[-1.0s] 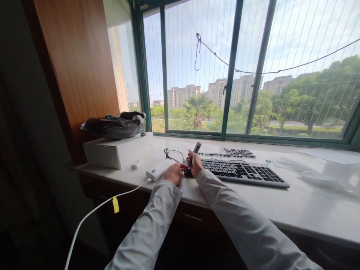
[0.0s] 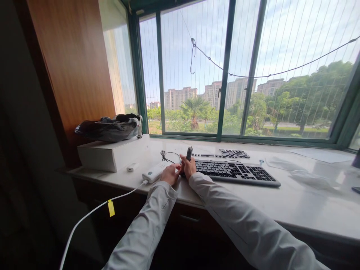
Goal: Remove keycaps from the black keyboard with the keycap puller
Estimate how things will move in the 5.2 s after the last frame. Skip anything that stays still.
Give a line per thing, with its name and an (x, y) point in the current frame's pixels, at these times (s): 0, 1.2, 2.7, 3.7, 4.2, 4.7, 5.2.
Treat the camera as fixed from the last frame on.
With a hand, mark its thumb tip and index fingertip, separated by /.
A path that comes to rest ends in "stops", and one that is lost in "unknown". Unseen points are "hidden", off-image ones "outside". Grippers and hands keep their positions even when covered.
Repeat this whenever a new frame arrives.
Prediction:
dark keycap puller with brush end: (188, 156) (187, 158) (192, 155) (190, 156) (189, 155) (204, 147) (191, 154)
right hand: (181, 155)/(185, 163) (178, 156)/(182, 164) (184, 154)/(187, 163) (181, 155)/(185, 164) (180, 156)/(185, 165) (196, 144)/(199, 154) (189, 153)/(190, 157)

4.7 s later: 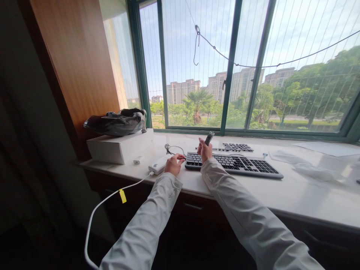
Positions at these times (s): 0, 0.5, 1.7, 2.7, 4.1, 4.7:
dark keycap puller with brush end: (208, 140) (195, 147) (246, 150) (243, 150) (242, 150) (264, 140)
black keycap: (184, 158) (185, 159) (188, 158) (194, 148) stops
left hand: (184, 160)/(184, 158) (185, 162)/(185, 158) (186, 157)/(185, 155) (193, 147)/(192, 147) (193, 148)/(193, 148) (226, 154)/(224, 152)
right hand: (199, 138)/(203, 148) (193, 146)/(193, 150) (246, 149)/(248, 152) (244, 150)/(243, 152) (244, 150)/(244, 154) (252, 138)/(256, 146)

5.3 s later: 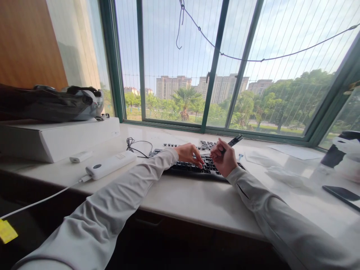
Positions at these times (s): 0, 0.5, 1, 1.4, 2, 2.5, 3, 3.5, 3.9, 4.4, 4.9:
dark keycap puller with brush end: (231, 144) (225, 147) (225, 148) (224, 147) (233, 147) (228, 148) (224, 150) (220, 148) stops
left hand: (203, 169)/(205, 164) (203, 168)/(202, 164) (202, 167)/(202, 165) (201, 167)/(202, 164) (205, 160)/(204, 158) (204, 167)/(205, 164) stops
right hand: (219, 138)/(223, 150) (213, 143)/(218, 154) (212, 145)/(217, 154) (211, 145)/(217, 153) (221, 141)/(225, 150) (223, 138)/(220, 152) (221, 139)/(216, 152) (215, 140)/(214, 153) (212, 141)/(213, 152) (212, 141)/(212, 153) (210, 144)/(213, 150)

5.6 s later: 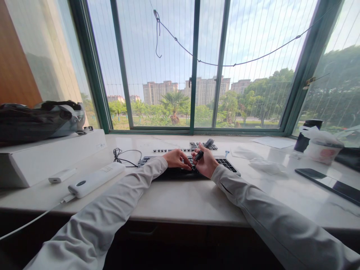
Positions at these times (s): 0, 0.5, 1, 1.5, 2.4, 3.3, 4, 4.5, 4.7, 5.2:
dark keycap puller with brush end: (204, 149) (203, 148) (203, 148) (200, 146) (194, 145) hidden (195, 150) (206, 140) (197, 148) (206, 143)
black keycap: hidden hidden hidden hidden hidden hidden hidden (189, 156) (188, 153) (182, 148)
left hand: (192, 169)/(192, 167) (191, 170)/(192, 167) (191, 170)/(191, 167) (191, 170)/(187, 167) (190, 169)/(190, 167) (190, 169)/(189, 168) (189, 169)/(187, 168) (190, 158)/(188, 157) (188, 156)/(187, 153) (184, 153)/(183, 149)
right hand: (200, 141)/(199, 150) (198, 141)/(197, 150) (197, 140)/(196, 152) (192, 142)/(193, 152) (186, 143)/(190, 155) unknown

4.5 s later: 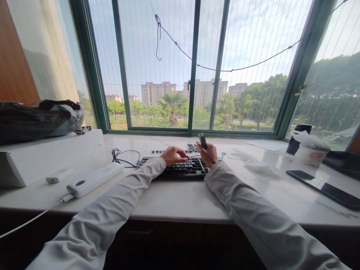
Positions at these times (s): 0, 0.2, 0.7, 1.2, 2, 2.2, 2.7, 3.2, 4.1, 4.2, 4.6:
dark keycap puller with brush end: (203, 142) (194, 149) (203, 145) (206, 150) (202, 150) stops
black keycap: (187, 157) (186, 154) (180, 150) (173, 149) (185, 145) (186, 149) (186, 150) (185, 150) hidden hidden hidden
left hand: (188, 160)/(186, 159) (186, 157)/(185, 155) (182, 154)/(181, 150) (176, 149)/(174, 150) (187, 145)/(186, 145) (188, 148)/(187, 147) (187, 149)/(187, 148) (187, 149)/(186, 149) (190, 152)/(189, 149) stops
right hand: (197, 142)/(199, 152) (192, 151)/(192, 154) (205, 147)/(207, 150) (209, 155)/(210, 154) (207, 156)/(207, 154) stops

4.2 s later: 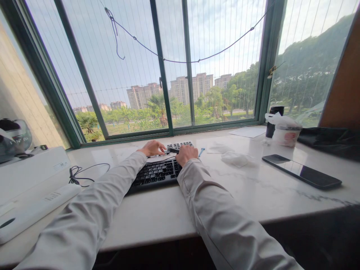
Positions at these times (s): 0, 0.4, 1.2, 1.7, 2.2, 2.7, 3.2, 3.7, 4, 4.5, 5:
dark keycap puller with brush end: (174, 151) (174, 151) (174, 151) (174, 151) (174, 151) (170, 148) (163, 145) (159, 149) (156, 152) stops
left hand: (165, 154)/(166, 151) (165, 152)/(166, 150) (164, 150)/(167, 148) (164, 154)/(165, 151) (163, 150)/(163, 148) (151, 163)/(151, 163) (149, 178)/(150, 174) stops
right hand: (180, 155)/(181, 153) (180, 155)/(180, 153) (179, 155)/(180, 153) (179, 155)/(180, 153) (179, 155)/(180, 153) (172, 152)/(175, 153) (152, 147)/(157, 155) (149, 144)/(155, 155) (145, 149)/(151, 160) stops

